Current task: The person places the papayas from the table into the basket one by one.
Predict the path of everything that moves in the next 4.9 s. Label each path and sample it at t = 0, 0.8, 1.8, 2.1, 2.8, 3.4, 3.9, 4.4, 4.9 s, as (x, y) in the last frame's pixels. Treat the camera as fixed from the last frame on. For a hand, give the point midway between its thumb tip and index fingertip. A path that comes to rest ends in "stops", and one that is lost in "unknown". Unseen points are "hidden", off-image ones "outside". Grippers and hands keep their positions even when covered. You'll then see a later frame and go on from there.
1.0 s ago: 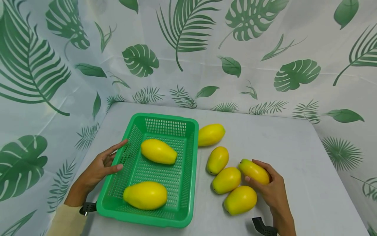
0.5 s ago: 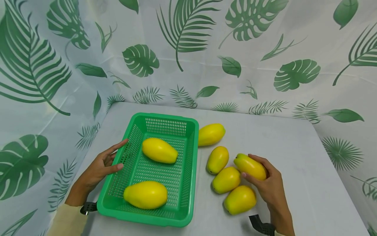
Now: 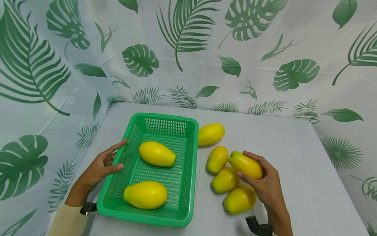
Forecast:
small yellow papaya: (246, 165) (232, 164) (209, 164) (205, 165) (193, 166) (185, 167) (179, 168) (174, 168) (171, 171)
right hand: (246, 160) (233, 160) (210, 162) (206, 162) (194, 165) (186, 166) (179, 166) (173, 167) (172, 168)

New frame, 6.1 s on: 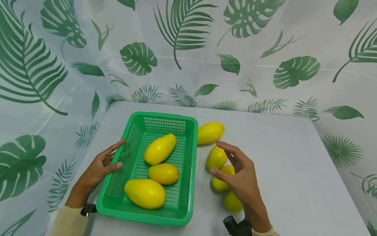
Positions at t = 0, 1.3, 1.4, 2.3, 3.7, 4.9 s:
yellow papaya: (237, 201) (237, 201) (237, 201) (237, 201) (243, 197) (235, 187)
right hand: (220, 156) (244, 174) (244, 175) (242, 184) (245, 188) (237, 179)

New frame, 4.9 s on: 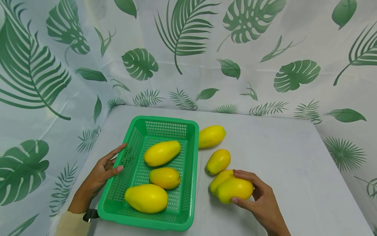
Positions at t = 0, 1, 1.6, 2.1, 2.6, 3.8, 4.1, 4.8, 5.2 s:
yellow papaya: (235, 190) (210, 181) (203, 181) (196, 183) (194, 181) (185, 181) (174, 195) stops
right hand: (238, 183) (215, 176) (207, 175) (201, 176) (199, 174) (194, 168) (195, 168) (212, 165) (218, 165)

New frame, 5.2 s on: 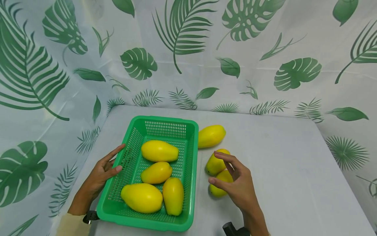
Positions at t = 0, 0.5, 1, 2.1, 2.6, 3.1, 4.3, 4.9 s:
yellow papaya: (223, 184) (223, 184) (223, 184) (215, 188) (217, 187) (218, 186) (215, 182) (205, 180)
right hand: (218, 165) (222, 167) (224, 170) (220, 183) (222, 182) (224, 180) (222, 177) (213, 174)

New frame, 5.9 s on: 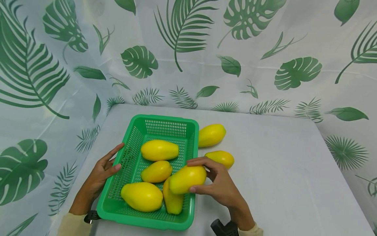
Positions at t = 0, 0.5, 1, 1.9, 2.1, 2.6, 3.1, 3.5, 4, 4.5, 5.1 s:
yellow papaya: (188, 179) (180, 179) (166, 178) (175, 165) stops
right hand: (195, 174) (187, 173) (186, 170) (201, 158) (205, 156) (213, 152) (217, 151) (217, 152) (215, 156) stops

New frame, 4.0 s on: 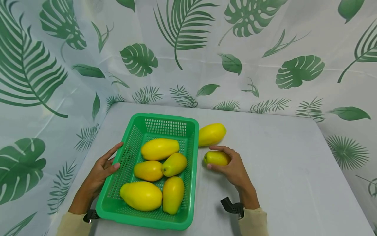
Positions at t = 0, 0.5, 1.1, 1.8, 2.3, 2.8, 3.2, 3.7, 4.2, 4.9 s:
small yellow papaya: (217, 159) (219, 161) (218, 159) (219, 157) (219, 156) (219, 156) (218, 156) (217, 156) (212, 157) (205, 158)
right hand: (215, 156) (216, 159) (216, 157) (216, 155) (216, 154) (216, 154) (215, 154) (213, 154) (209, 154) (201, 157)

